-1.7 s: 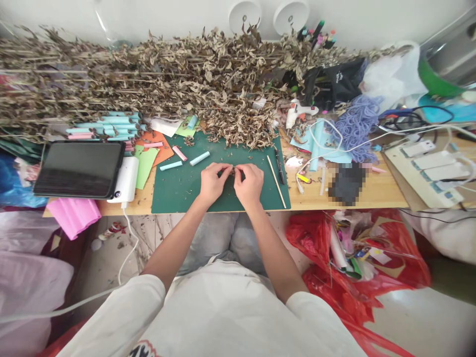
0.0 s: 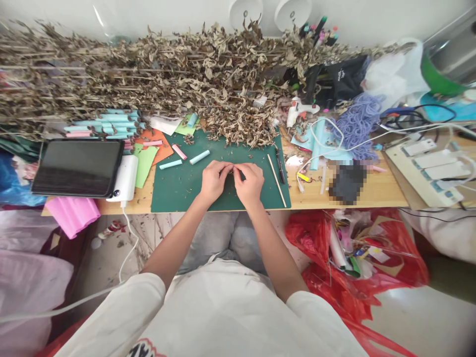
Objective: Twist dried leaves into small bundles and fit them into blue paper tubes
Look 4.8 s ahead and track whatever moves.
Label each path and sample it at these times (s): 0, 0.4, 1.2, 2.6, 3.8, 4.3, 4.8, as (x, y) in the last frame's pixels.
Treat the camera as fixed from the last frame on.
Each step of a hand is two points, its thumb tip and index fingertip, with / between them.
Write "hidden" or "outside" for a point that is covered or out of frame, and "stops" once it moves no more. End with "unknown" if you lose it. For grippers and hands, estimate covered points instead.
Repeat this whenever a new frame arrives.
loose clump of dried leaves: (188, 139) (188, 139) (188, 139) (188, 139) hidden (192, 138) (203, 129)
left hand: (231, 166)/(235, 167) (232, 168)/(235, 170) (231, 165)/(234, 169) (233, 168)/(234, 169) (204, 150)/(207, 141) (193, 139)/(197, 139) (204, 134)/(207, 129)

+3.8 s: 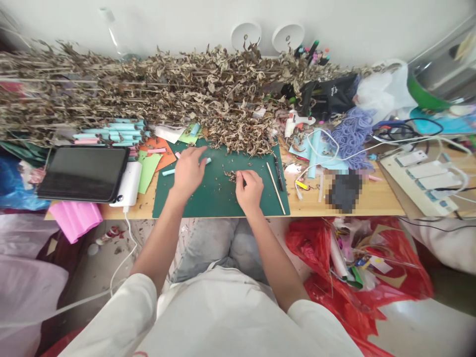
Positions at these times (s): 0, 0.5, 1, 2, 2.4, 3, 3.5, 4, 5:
loose clump of dried leaves: hidden (194, 146) (205, 138) (213, 149) (207, 134) (199, 133) (227, 167) hidden hidden
left hand: (205, 158)/(209, 150) (195, 147)/(199, 147) (206, 143)/(208, 138) (214, 152)/(219, 151) (209, 138)/(212, 135) (201, 126)/(198, 127) (232, 172)/(235, 165) (232, 177)/(237, 171) (230, 167)/(234, 170)
right hand: (238, 173)/(235, 176) (237, 174)/(233, 177) (236, 174)/(232, 177) (236, 174)/(232, 177) (236, 174)/(232, 178) (237, 174)/(233, 176) (239, 175)/(239, 162) (233, 176)/(228, 173) (233, 185)/(221, 180)

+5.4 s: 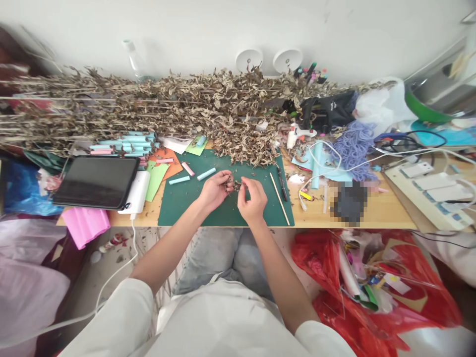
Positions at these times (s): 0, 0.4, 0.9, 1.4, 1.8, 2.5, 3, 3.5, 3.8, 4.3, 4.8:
left hand: (230, 177)/(230, 174) (227, 174)/(227, 173) (237, 181)/(233, 180) (237, 186)/(237, 182) (235, 183)/(233, 179) (237, 184)/(234, 182) stops
right hand: (244, 188)/(240, 179) (232, 192)/(229, 191) (237, 188)/(237, 177) (240, 186)/(236, 184) (238, 186)/(237, 179) (240, 185)/(238, 179) (240, 186)/(236, 184) stops

